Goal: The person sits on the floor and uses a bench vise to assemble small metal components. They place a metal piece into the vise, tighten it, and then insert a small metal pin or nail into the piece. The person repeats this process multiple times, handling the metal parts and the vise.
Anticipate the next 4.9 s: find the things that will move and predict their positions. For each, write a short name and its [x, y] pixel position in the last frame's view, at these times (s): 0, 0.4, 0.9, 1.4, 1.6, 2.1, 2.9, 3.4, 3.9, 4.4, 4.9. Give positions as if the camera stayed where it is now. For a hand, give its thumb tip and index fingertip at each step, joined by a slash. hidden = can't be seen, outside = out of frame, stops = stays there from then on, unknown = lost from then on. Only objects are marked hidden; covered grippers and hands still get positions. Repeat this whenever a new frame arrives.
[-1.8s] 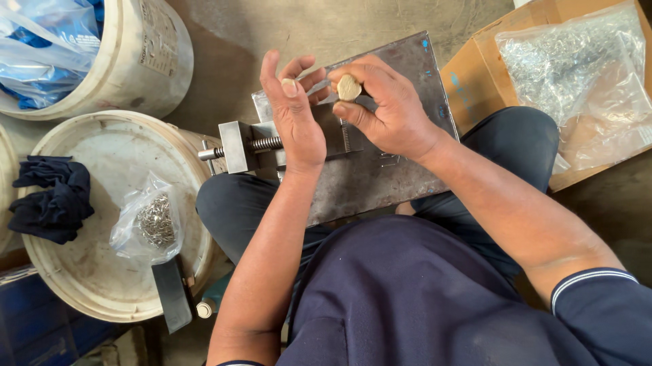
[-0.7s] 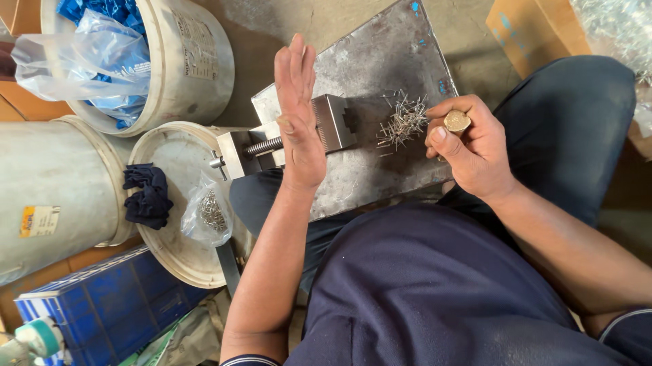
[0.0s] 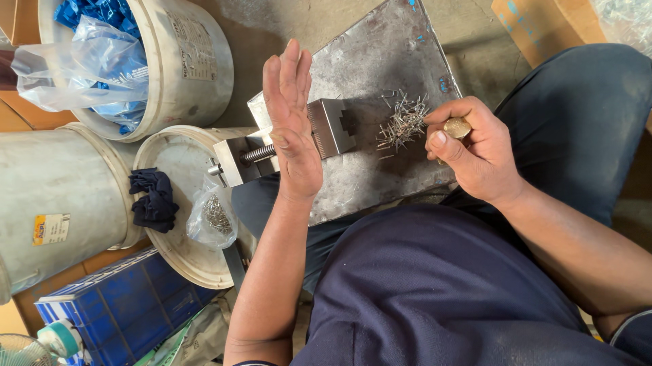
brass bar: [455, 129] [457, 136] [410, 109] [356, 79] [333, 66] [304, 69] hidden hidden [319, 84] stops
steel screw vise: [270, 150] [270, 150] [270, 150] [270, 150] [270, 150] [270, 150] [279, 144] [271, 149] [290, 137] [294, 131] [284, 138]
left hand: [280, 140]/[273, 65] [272, 142]/[263, 68] [197, 157]/[196, 104] [212, 154]/[208, 106] [213, 156]/[208, 107] [175, 225]/[173, 217] [179, 162]/[186, 141] [163, 182]/[184, 149] [215, 135]/[218, 139] [229, 167]/[229, 154] [212, 167]/[231, 167]
right hand: [436, 137]/[432, 120] [449, 141]/[438, 136] [244, 133]/[298, 145] [232, 89]/[275, 114] [264, 0]/[298, 49] [236, 51]/[268, 80] [278, 193]/[240, 125] [283, 189]/[235, 120] [335, 187]/[312, 102] [346, 187]/[338, 125] [355, 182]/[348, 130]

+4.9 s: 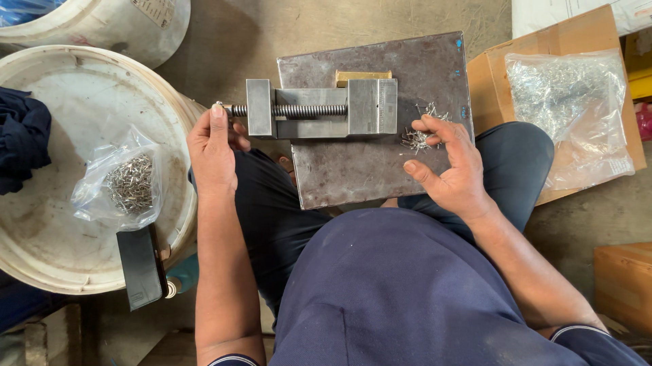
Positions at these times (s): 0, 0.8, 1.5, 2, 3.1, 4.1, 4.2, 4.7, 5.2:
steel screw vise: [315, 110] [315, 109] [307, 124] stops
bunch of bent metal pins: [382, 106] [382, 106] [382, 106] hidden [354, 168] hidden hidden hidden hidden
left hand: [215, 108]/[234, 118] [221, 103]/[236, 123] [325, 161]/[357, 165] [319, 124]/[386, 150] [354, 143]/[383, 148] [99, 195]/[97, 181] [112, 200]/[127, 194] [343, 168]/[346, 170] [308, 147]/[367, 156]
right hand: [402, 166]/[425, 117] [399, 166]/[419, 118] [381, 164]/[399, 82] [372, 162]/[368, 81] [439, 174]/[450, 138] [429, 167]/[432, 156] [428, 168]/[427, 158] [407, 176]/[408, 166] [396, 174]/[397, 171]

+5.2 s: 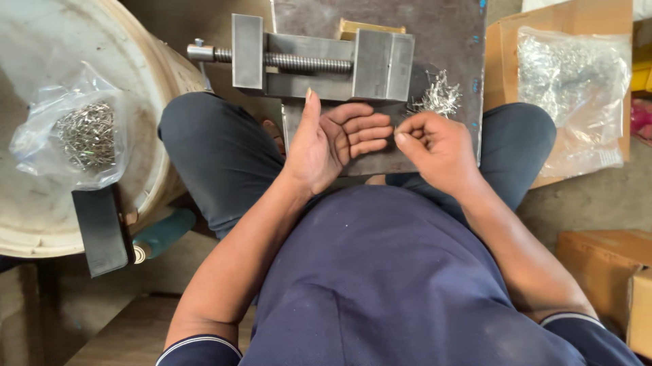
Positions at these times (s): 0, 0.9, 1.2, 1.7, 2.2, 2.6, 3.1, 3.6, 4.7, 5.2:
small metal pin: [394, 129] [375, 142] [395, 65] [397, 53] [403, 60] stops
small metal pin: hidden hidden hidden hidden hidden hidden hidden hidden [423, 66] [405, 56]
left hand: [304, 92]/[370, 111] [367, 139]/[372, 158] [357, 134]/[366, 135] [183, 84]/[199, 86] [183, 66]/[193, 61] [206, 65]/[205, 55] [176, 41]/[180, 26] [183, 15]/[197, 17] [203, 71]/[205, 56] [218, 89]/[193, 58]
right hand: [399, 134]/[400, 132] [383, 146]/[385, 141] [405, 67]/[410, 64] [401, 58]/[404, 49] [447, 133]/[447, 125] [431, 132]/[436, 119] [423, 131]/[428, 121] [423, 131]/[422, 129] [438, 66]/[435, 70] [416, 52]/[416, 62]

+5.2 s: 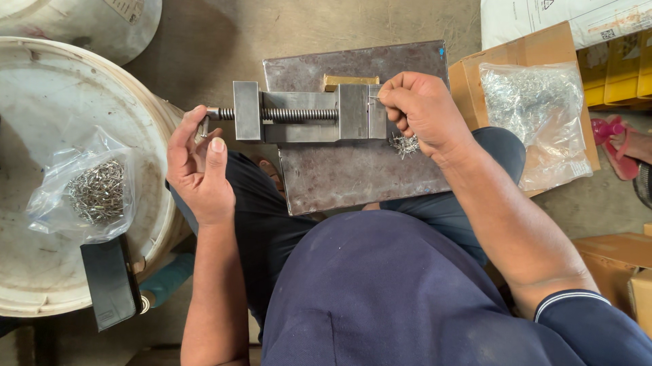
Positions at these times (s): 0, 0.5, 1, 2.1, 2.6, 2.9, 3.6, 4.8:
small metal pin: hidden hidden hidden hidden [385, 158] [382, 158] [381, 120] hidden
left hand: [218, 139]/[196, 116] [224, 166]/[195, 151] [326, 189]/[320, 183] [373, 170]/[367, 158] [378, 171]/[370, 160] [382, 171]/[373, 148] [377, 170]/[370, 151] [370, 159]/[366, 148]
right hand: [385, 93]/[386, 101] [381, 88]/[385, 95] [390, 98]/[393, 95] [405, 160]/[403, 147] [392, 155]/[395, 151] [396, 153]/[394, 155] [392, 118]/[396, 115] [388, 165]/[389, 157]

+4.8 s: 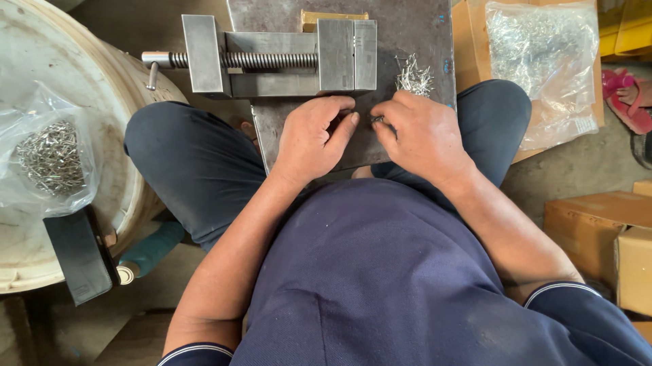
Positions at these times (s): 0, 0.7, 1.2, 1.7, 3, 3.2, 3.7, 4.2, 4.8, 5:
small metal pin: hidden hidden hidden hidden hidden [375, 114] [361, 115] [363, 121] [362, 120] [363, 60]
left hand: [354, 117]/[349, 104] [362, 127]/[351, 125] [362, 127]/[347, 128] [357, 135]/[348, 131] [356, 125]/[352, 114] [357, 124]/[353, 113] [359, 128]/[356, 112] [358, 130]/[357, 119] [360, 133]/[355, 117] [362, 135]/[356, 114]
right hand: [374, 124]/[376, 115] [372, 113]/[370, 109] [368, 116]/[365, 112] [363, 126]/[365, 120] [394, 126]/[395, 119] [384, 119]/[388, 113] [371, 116]/[374, 114] [372, 116]/[373, 123] [372, 115]/[374, 110] [374, 62]/[380, 56]

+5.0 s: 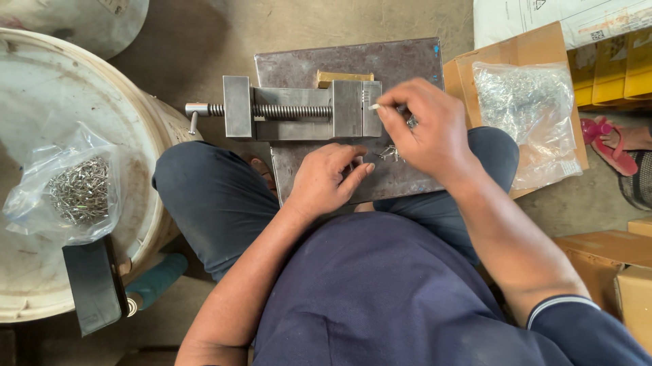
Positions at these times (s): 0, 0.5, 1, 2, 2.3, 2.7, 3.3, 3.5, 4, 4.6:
small metal pin: hidden hidden hidden [386, 155] [384, 149] [380, 161] [377, 118] [370, 100] [370, 105] hidden
right hand: [384, 108]/[388, 104] [373, 95]/[377, 89] [374, 95]/[377, 91] [394, 162]/[394, 157] [390, 159]/[391, 154] [389, 162]/[388, 162] [389, 118]/[390, 113] [379, 99]/[381, 98] [376, 104]/[377, 99] [387, 161]/[390, 157]

